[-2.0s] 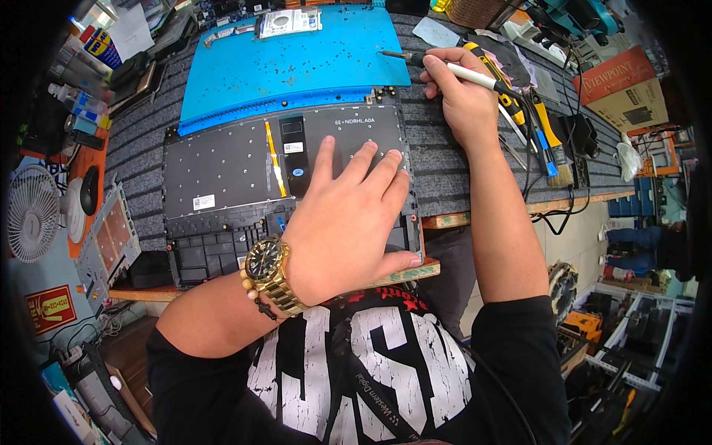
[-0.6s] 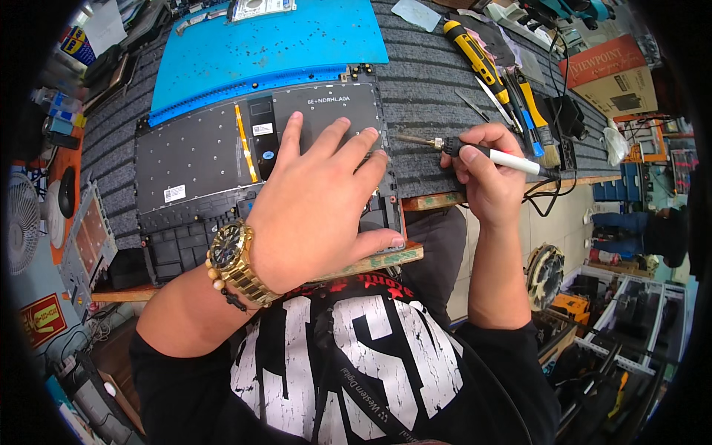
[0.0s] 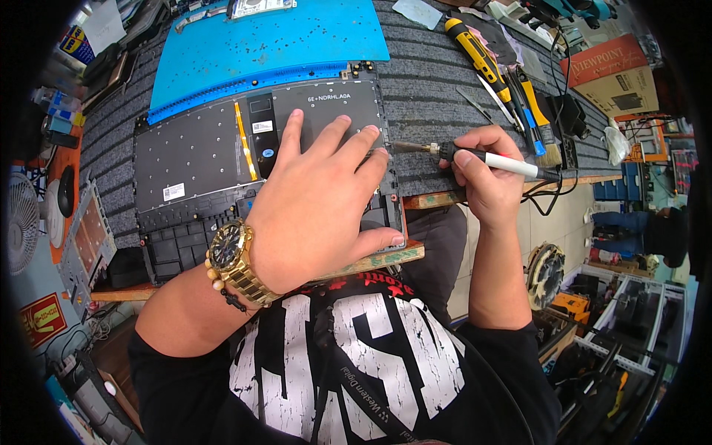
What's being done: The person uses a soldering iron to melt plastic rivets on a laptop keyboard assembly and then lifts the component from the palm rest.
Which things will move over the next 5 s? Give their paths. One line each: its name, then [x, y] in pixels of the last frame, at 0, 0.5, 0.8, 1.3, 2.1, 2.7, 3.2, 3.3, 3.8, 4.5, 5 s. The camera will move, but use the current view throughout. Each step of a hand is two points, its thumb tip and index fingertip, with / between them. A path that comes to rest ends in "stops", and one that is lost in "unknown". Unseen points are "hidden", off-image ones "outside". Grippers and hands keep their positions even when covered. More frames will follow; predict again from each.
white-handled soldering iron: [478, 157] [477, 157] [477, 157] [476, 157] [478, 157] [475, 158] [491, 150] [492, 149] [495, 145] [485, 68] [437, 44]
right hand: [454, 155]/[458, 142] [454, 155]/[457, 142] [453, 155]/[456, 142] [453, 154]/[455, 142] [454, 154]/[458, 143] [453, 154]/[456, 143] [480, 143]/[483, 132] [481, 142]/[483, 132] [486, 138]/[489, 129] [468, 55]/[466, 52] [413, 32]/[412, 32]

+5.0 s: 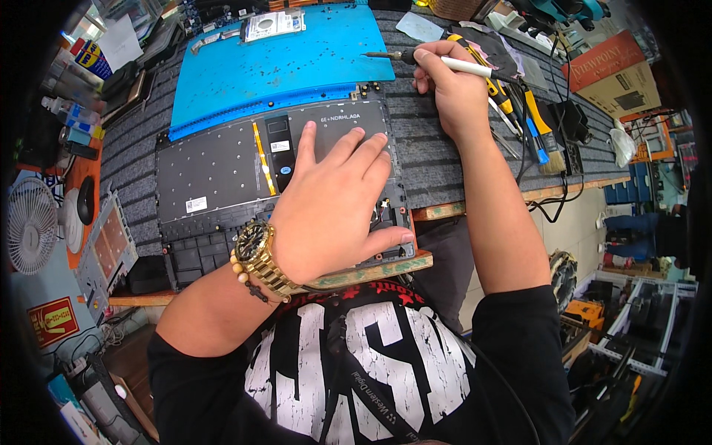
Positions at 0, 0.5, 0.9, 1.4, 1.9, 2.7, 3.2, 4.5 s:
white-handled soldering iron: [438, 61] [446, 54] [431, 32] [416, 32] [401, 42] [397, 46] [449, 58] [473, 140]
right hand: [415, 51]/[415, 51] [424, 41]/[424, 42] [411, 18]/[412, 21] [395, 23]/[398, 23] [380, 34]/[380, 35] [373, 41]/[376, 42] [429, 53]/[428, 48] [452, 140]/[454, 131]

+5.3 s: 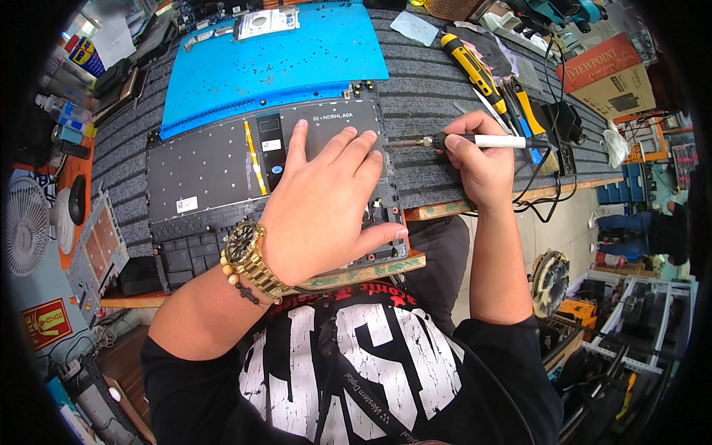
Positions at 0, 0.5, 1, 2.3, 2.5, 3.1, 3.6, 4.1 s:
white-handled soldering iron: [466, 140] [467, 140] [467, 140] [472, 139] [486, 135] [493, 132] [483, 56] [389, 44]
right hand: [445, 140]/[447, 131] [447, 138]/[448, 131] [447, 138]/[449, 130] [454, 135]/[455, 128] [472, 128]/[473, 121] [483, 123]/[482, 116] [461, 42]/[459, 40] [362, 42]/[366, 38]

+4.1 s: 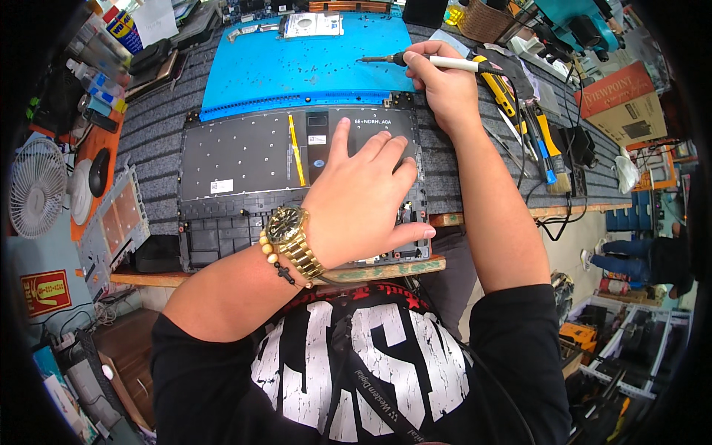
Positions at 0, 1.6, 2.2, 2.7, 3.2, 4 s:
white-handled soldering iron: [426, 60] [486, 95] [487, 136] [489, 146] [488, 151] [487, 152]
left hand: [419, 230]/[407, 166] [419, 221]/[406, 160] [417, 213]/[405, 148] stops
right hand: [402, 55]/[404, 52] [469, 86]/[469, 83] [470, 131]/[472, 127] [468, 141]/[472, 135] [467, 146]/[470, 140] [466, 146]/[469, 141]

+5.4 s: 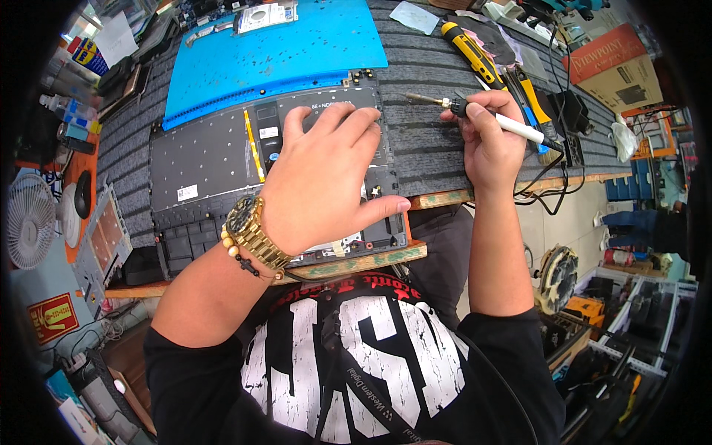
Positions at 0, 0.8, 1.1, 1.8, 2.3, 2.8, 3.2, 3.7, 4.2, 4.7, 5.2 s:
white-handled soldering iron: [486, 115] [499, 103] [433, 25] [395, 32] [402, 33] [404, 32] [454, 54] [462, 88] stops
left hand: [396, 199]/[371, 130] [397, 204]/[369, 124] [399, 203]/[372, 126] [399, 203]/[373, 130] [397, 203]/[373, 129] [397, 203]/[373, 129] [397, 197]/[375, 126] [401, 181]/[369, 116] [390, 165]/[367, 119] [361, 124]/[352, 128] [407, 149]/[400, 140]
right hand: [467, 106]/[470, 99] [483, 85]/[484, 81] [409, 16]/[410, 16] [371, 28]/[374, 27] [378, 28]/[382, 28] [379, 27]/[381, 27] [434, 44]/[435, 45] [444, 81]/[447, 80] [440, 81]/[442, 80] stops

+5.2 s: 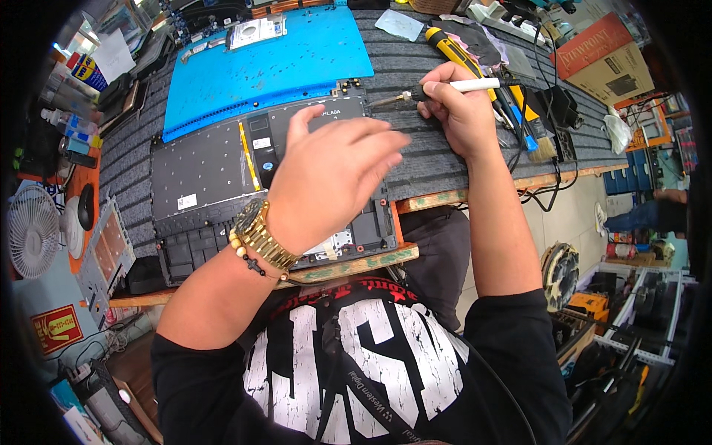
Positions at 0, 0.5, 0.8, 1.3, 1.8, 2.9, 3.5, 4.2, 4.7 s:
white-handled soldering iron: [443, 89] [442, 89] [443, 90] [443, 89] [441, 92] [443, 92] [455, 85] [463, 80] [397, 29]
left hand: [393, 154]/[386, 145] [355, 152]/[365, 134] [349, 156]/[358, 126] [355, 158]/[358, 126] [355, 159]/[358, 127] [355, 158]/[358, 127] [356, 157]/[358, 130] [362, 167]/[357, 128] [372, 173]/[360, 126]
right hand: [424, 84]/[426, 83] [420, 84]/[424, 83] [421, 86]/[424, 84] [423, 86]/[426, 84] [420, 89]/[423, 87] [421, 90]/[424, 86] [437, 76]/[438, 76] [447, 68]/[447, 69] [375, 21]/[375, 23]

